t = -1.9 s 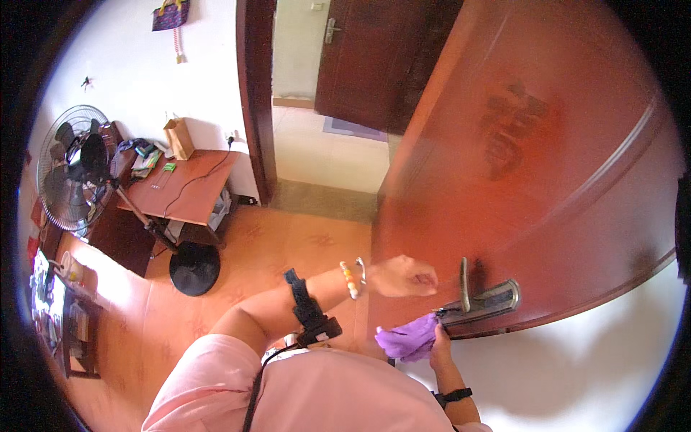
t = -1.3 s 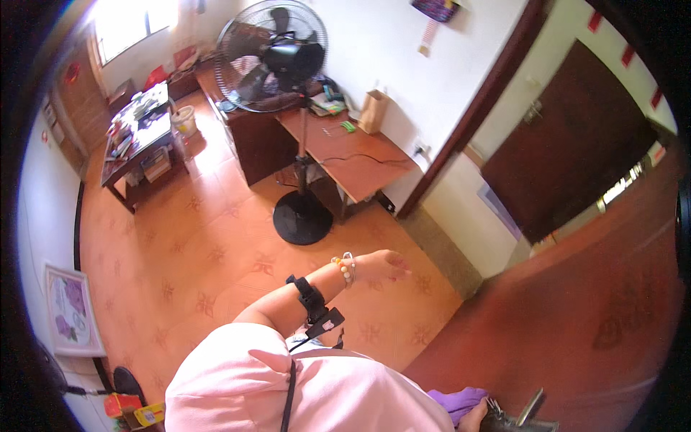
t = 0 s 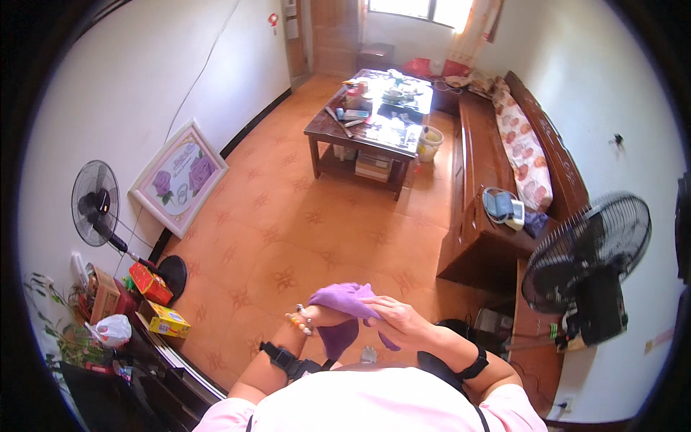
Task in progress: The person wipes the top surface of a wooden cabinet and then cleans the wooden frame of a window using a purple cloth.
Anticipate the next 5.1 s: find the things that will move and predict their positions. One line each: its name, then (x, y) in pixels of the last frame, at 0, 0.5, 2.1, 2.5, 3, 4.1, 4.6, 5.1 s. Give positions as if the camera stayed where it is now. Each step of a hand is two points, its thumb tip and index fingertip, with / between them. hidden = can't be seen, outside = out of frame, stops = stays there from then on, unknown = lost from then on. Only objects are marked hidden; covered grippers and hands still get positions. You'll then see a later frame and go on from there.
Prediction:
purple cloth: (345, 308) (229, 189) (257, 64) (272, 54) (296, 37) (363, 40) (377, 50) (379, 53)
left hand: (368, 317)/(371, 309) (252, 180)/(255, 175) (264, 62)/(264, 63) (277, 52)/(277, 52) (298, 36)/(298, 37) (368, 40)/(367, 40) (381, 50)/(381, 51) (382, 54)/(382, 54)
right hand: (371, 320)/(362, 308) (253, 221)/(244, 218) (272, 29)/(268, 29) (288, 24)/(284, 25) (327, 36)/(327, 37) (372, 52)/(374, 54) (384, 51)/(387, 53) (392, 58)/(395, 60)

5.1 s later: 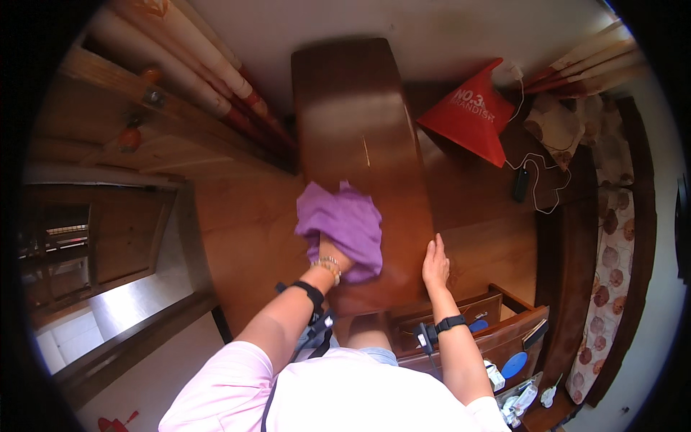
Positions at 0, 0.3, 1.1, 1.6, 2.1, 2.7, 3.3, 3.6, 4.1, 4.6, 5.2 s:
purple cloth: (341, 227) (339, 148) (367, 186) (379, 197) (378, 56) (314, 61) (351, 52) (374, 89) (384, 195) (409, 230) (344, 56)
left hand: (366, 236)/(357, 213) (366, 153)/(358, 133) (399, 217)/(402, 199) (413, 225)/(415, 206) (402, 62)/(400, 52) (326, 56)/(323, 48) (388, 65)/(385, 53) (410, 120)/(414, 104) (398, 251)/(409, 244) (427, 273)/(439, 265) (372, 63)/(371, 50)
right hand: (430, 244)/(438, 234) (436, 231)/(441, 230) (445, 229)/(447, 229) (452, 232)/(456, 230) (451, 228)/(456, 230) (447, 232)/(452, 234) (450, 228)/(451, 229) (452, 228)/(454, 230) (448, 256)/(461, 252) (414, 339)/(424, 339) (398, 287)/(406, 292)

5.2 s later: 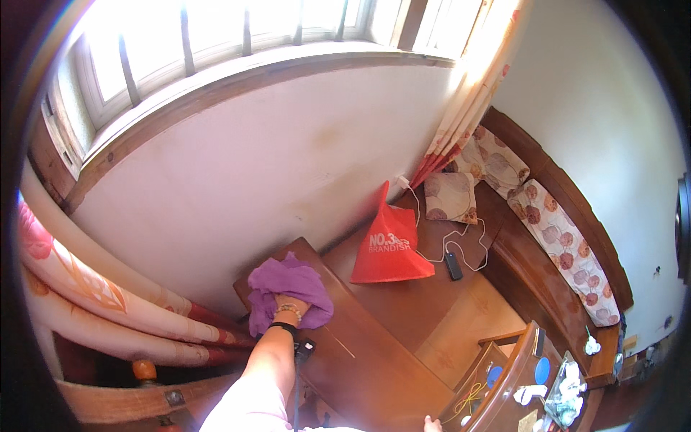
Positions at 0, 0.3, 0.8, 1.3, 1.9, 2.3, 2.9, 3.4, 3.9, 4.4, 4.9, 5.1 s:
purple cloth: (288, 289) (262, 274) (298, 354) (365, 416) (452, 393) (455, 382) (444, 382) (340, 389) outside outside (555, 350) (566, 326)
left hand: (316, 287)/(306, 272) (279, 272)/(263, 261) (313, 360)/(305, 349) (372, 428)/(371, 423) (457, 407)/(453, 387) (462, 402)/(459, 383) (448, 398)/(450, 382) (362, 392)/(352, 381) (428, 429)/(425, 415) outside (540, 363)/(536, 347) (555, 325)/(550, 316)
right hand: (423, 418)/(430, 415) (424, 414)/(430, 412) (432, 415)/(445, 415) outside outside outside outside outside (478, 418)/(474, 414) (491, 410)/(475, 419) (567, 316)/(560, 326) (569, 307)/(564, 317)

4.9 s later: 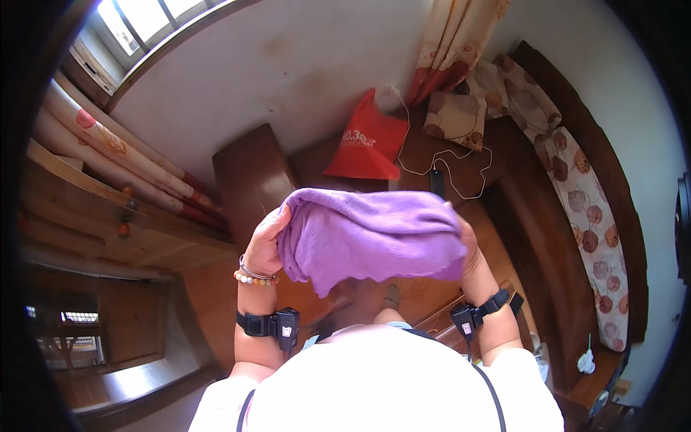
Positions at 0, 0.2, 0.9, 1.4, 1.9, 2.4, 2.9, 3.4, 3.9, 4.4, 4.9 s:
purple cloth: (373, 238) (420, 221) (408, 215) (479, 157) (523, 135) (512, 120) (376, 19) outside outside outside outside
left hand: (287, 206)/(314, 199) (343, 181)/(366, 179) (356, 180)/(362, 186) (440, 139)/(437, 140) (409, 138)/(405, 142) (364, 152)/(361, 155) (243, 105)/(241, 110) (192, 34)/(176, 35) (177, 37)/(160, 46) (177, 34)/(161, 47) (179, 31)/(163, 44)
right hand: (440, 215)/(413, 219) (456, 208)/(431, 213) (417, 194)/(391, 206) (489, 138)/(467, 149) (520, 130)/(497, 139) (514, 124)/(487, 133) outside/(359, 1) outside unknown

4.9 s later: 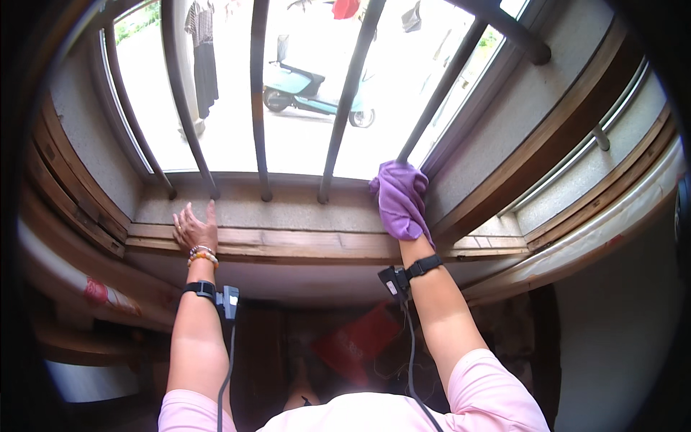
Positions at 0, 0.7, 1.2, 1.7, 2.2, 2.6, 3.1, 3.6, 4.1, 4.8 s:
purple cloth: (401, 199) (490, 130) (393, 218) (392, 112) (336, 165) (343, 211) (257, 82) (238, 206) (211, 112) (136, 112)
left hand: (212, 204)/(187, 204) (211, 207)/(191, 207) (213, 206)/(194, 208) (209, 210)/(191, 212) (209, 212)/(192, 214) (208, 213)/(194, 217) (209, 217)/(195, 221) (207, 221)/(194, 225) (201, 231)/(181, 221) (199, 235)/(186, 225)
right hand: (388, 182)/(387, 182) (479, 93)/(489, 72) (387, 190)/(390, 194) (379, 93)/(391, 63) (322, 148)/(337, 135) (326, 184)/(335, 182) (256, 69)/(262, 62) (220, 187)/(223, 176) (189, 126)/(191, 118) (114, 82)/(109, 76)

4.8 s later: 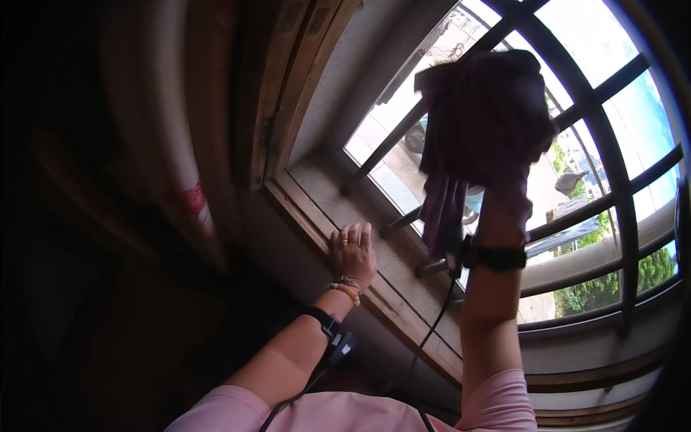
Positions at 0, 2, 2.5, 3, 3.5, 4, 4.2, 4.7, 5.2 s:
purple cloth: (484, 130) (474, 333) (491, 343) (478, 326) (481, 327) (479, 323) (476, 324) (456, 295) (449, 295)
left hand: (372, 240)/(370, 222) (386, 231)/(381, 217) (394, 220)/(377, 200) (394, 218)/(376, 206) (396, 215)/(379, 206) (394, 216)/(379, 210) (397, 217)/(382, 211) (396, 216)/(382, 207) (391, 219)/(379, 210)
right hand: (495, 74)/(497, 62) (452, 336)/(463, 325) (480, 340)/(490, 326) (479, 314)/(482, 306) (477, 308)/(481, 309) (479, 304)/(483, 304) (475, 303)/(480, 302) (443, 265)/(445, 265) (450, 269)/(452, 269)

